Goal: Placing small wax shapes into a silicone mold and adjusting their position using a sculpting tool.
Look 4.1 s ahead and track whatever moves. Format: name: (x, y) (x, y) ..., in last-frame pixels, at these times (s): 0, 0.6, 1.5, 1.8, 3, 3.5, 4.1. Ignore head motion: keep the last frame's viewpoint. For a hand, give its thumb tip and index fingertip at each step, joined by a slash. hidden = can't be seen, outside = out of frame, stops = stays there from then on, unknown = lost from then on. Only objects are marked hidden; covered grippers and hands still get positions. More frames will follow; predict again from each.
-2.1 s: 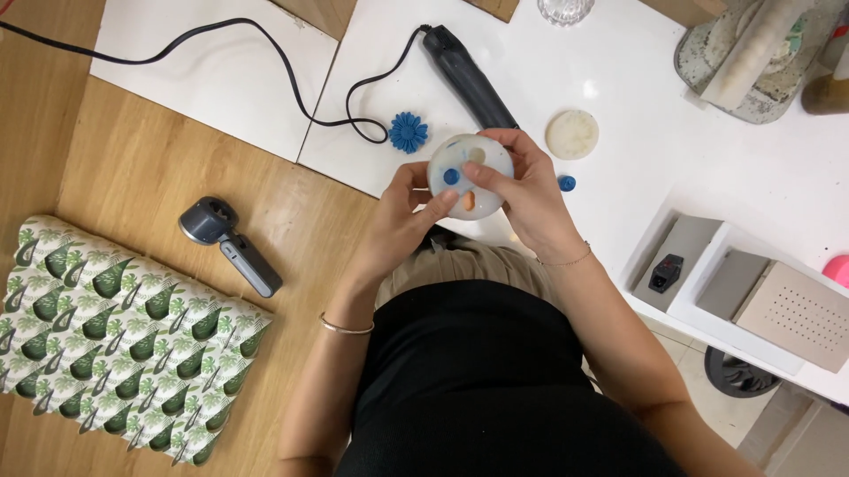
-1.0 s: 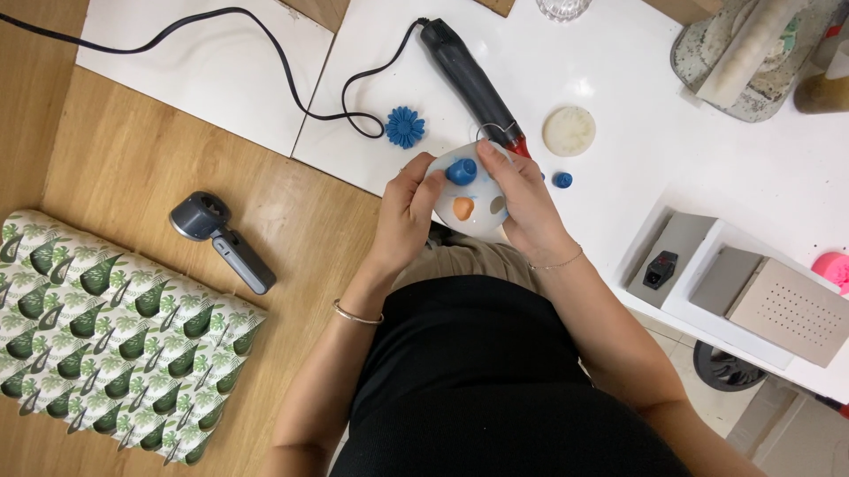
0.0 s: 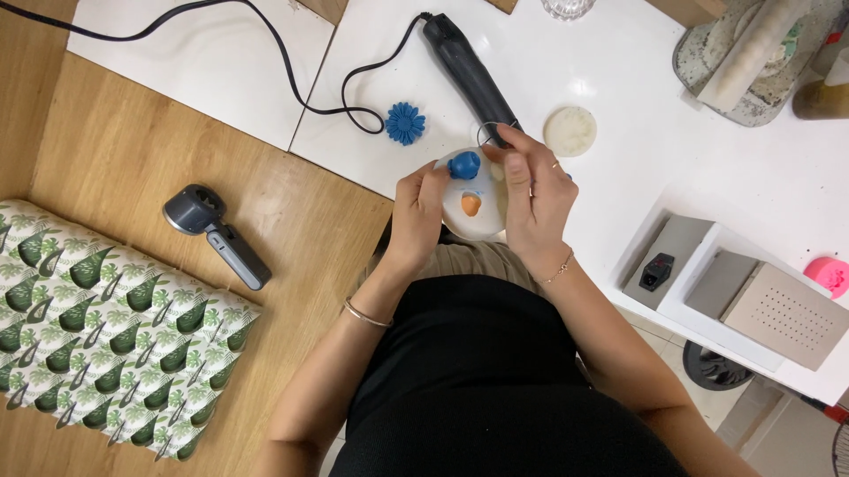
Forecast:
round translucent silicone mold: (471, 193) (475, 195) (475, 187) (474, 188) (394, 213) (413, 206) (369, 162)
blue wax flower bud: (463, 166) (489, 157) (575, 152) (578, 161) (499, 174) (495, 167) (495, 167)
orange wax flower bud: (471, 204) (476, 202) (464, 207) (462, 207) (390, 234) (409, 227) (372, 178)
tiny blue wax fragment: hidden (469, 174) (458, 171) (458, 171) (377, 206) (394, 198) (355, 160)
left hand: (440, 165)/(463, 181) (446, 169)/(444, 194) (446, 169)/(447, 178) (444, 171)/(445, 179) (362, 211)/(369, 215) (381, 204)/(387, 206) (347, 166)/(349, 170)
right hand: (512, 152)/(504, 130) (490, 170)/(491, 144) (592, 164)/(556, 150) (586, 178)/(577, 159) (492, 183)/(504, 167) (558, 152)/(511, 165) (516, 167)/(490, 148)

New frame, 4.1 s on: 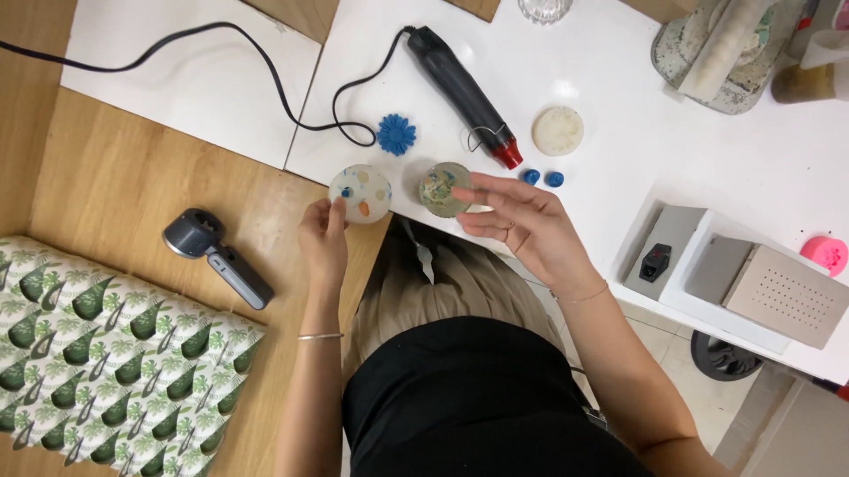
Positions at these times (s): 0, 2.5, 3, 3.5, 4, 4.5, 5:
round translucent silicone mold: (359, 193) (364, 182) (364, 182) (364, 182) (364, 182) (370, 204) (384, 231)
orange wax flower bud: (363, 208) hidden (353, 207) (353, 207) (353, 207) (365, 218) (365, 248)
yellow sculpting tool with white tips: hidden outside outside outside (788, 247) (596, 297) (534, 292)
tiny blue wax fragment: (346, 192) hidden hidden hidden (354, 214) (356, 199) (368, 219)
right hand: (501, 195)/(474, 177) outside outside outside (825, 258)/(799, 249) (571, 291)/(571, 280) (478, 285)/(494, 270)

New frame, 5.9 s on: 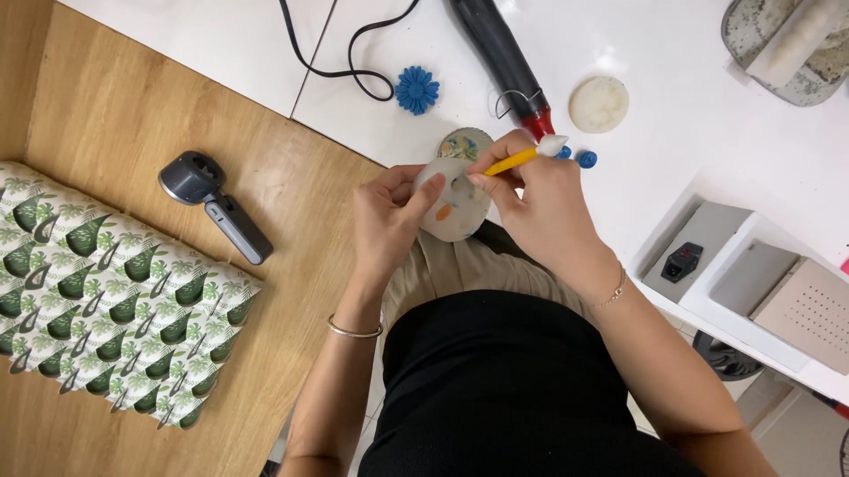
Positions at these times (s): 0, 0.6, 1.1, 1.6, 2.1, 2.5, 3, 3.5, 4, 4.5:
round translucent silicone mold: (451, 200) (455, 207) (457, 204) (457, 208) (422, 220) (424, 217) (451, 205) (462, 208) stops
orange wax flower bud: (443, 212) (441, 217) (443, 214) (445, 213) (410, 227) (410, 224) (432, 218) (447, 219) stops
yellow sculpting tool with white tips: (511, 162) (537, 148) (542, 153) (545, 151) (528, 219) (545, 232) (560, 214) (511, 198) (546, 193) (522, 223)
tiny blue wax fragment: (427, 164) (455, 190) (458, 186) (466, 181) (475, 171) (481, 164) stops
left hand: (439, 179)/(434, 171) (437, 182)/(437, 175) (444, 177)/(440, 169) (444, 174)/(440, 172) (401, 194)/(401, 198) (401, 190)/(404, 196) (424, 182)/(437, 175) (433, 180)/(448, 186) stops
right hand: (474, 176)/(484, 170) (489, 173)/(497, 163) (494, 174)/(500, 166) (511, 167)/(518, 162) (505, 205)/(490, 188) (520, 214)/(508, 198) (509, 212)/(521, 193) (480, 194)/(484, 189) (503, 192)/(511, 183) (493, 210)/(494, 208)

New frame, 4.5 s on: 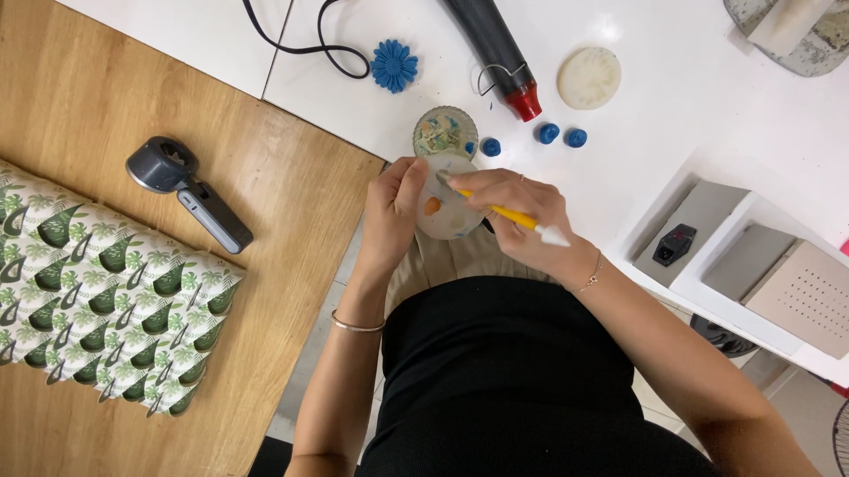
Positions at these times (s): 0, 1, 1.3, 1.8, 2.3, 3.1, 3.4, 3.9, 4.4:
round translucent silicone mold: (448, 197) (407, 194) (414, 189) (431, 192) (434, 183) (437, 172) (439, 169) (436, 147) (392, 166)
orange wax flower bud: (431, 205) (388, 204) (398, 204) (417, 216) (419, 206) hidden hidden (434, 180) (381, 186)
yellow sculpting tool with white tips: (505, 212) (515, 230) (549, 232) (499, 228) (544, 159) (499, 199) (521, 184) (517, 168) (506, 220)
left hand: (418, 163)/(434, 179) (358, 169)/(395, 163) (370, 166)/(396, 164) (402, 179)/(412, 159) (391, 167)/(414, 155) (403, 177)/(410, 151) (398, 173)/(411, 146) (393, 165)/(396, 129) (340, 168)/(378, 146)
right hand: (476, 199)/(476, 197) (488, 204)/(478, 192) (517, 218)/(505, 203) (465, 224)/(474, 205) (506, 165)/(519, 157) (465, 195)/(473, 186) (476, 186)/(482, 183) (500, 161)/(506, 167) (479, 193)/(476, 183)

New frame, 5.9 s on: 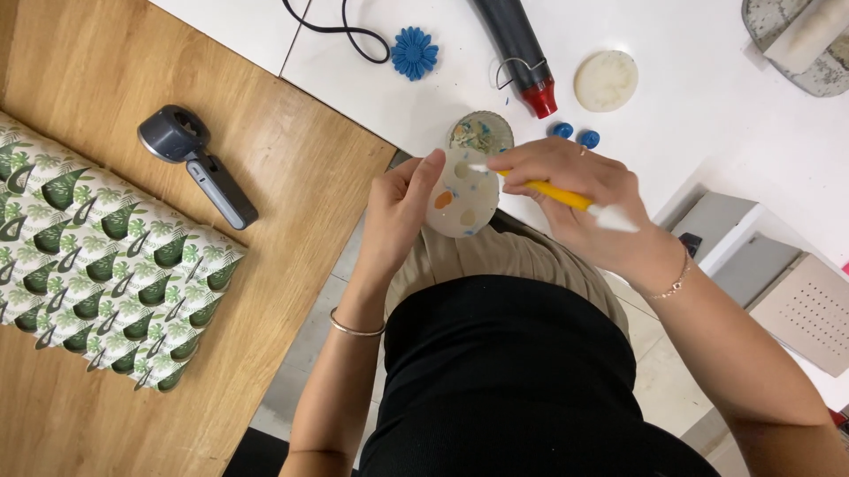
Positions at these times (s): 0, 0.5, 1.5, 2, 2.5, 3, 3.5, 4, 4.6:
round translucent silicone mold: (460, 192) (447, 153) (496, 133) (497, 132) (485, 112) (481, 117) (467, 145) (459, 162) (437, 208)
orange wax flower bud: (443, 200) (430, 170) (479, 162) (477, 162) (474, 156) (533, 154) hidden hidden (588, 172)
yellow sculpting tool with white tips: (552, 192) (634, 158) (544, 131) (544, 130) (546, 147) (572, 190) (603, 191) (563, 178) (665, 151)
left hand: (431, 153)/(450, 175) (405, 138)/(437, 131) (450, 138)/(471, 140) (444, 137)/(469, 134) (443, 134)/(454, 129) (441, 130)/(447, 127) (426, 144)/(434, 136) (425, 157)/(428, 155) (411, 206)/(428, 194)
right hand: (515, 187)/(513, 178) (578, 152)/(588, 147) (513, 145)/(506, 143) (508, 146)/(514, 117) (486, 162)/(530, 94) (521, 168)/(540, 142) (591, 187)/(608, 173) (549, 164)/(566, 170) (658, 174)/(673, 155)

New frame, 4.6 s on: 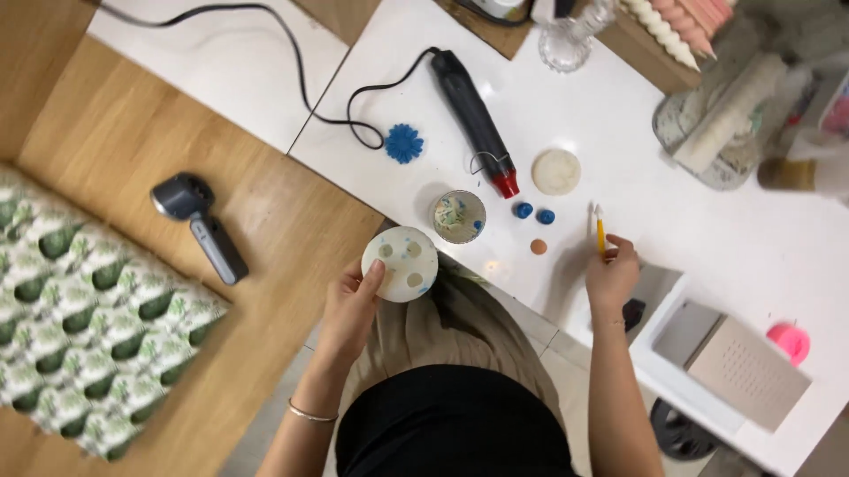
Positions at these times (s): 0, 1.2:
round translucent silicone mold: (401, 264) outside
left hand: (377, 259)/(393, 251) outside
right hand: (596, 253)/(608, 238) (262, 420)/(243, 414)

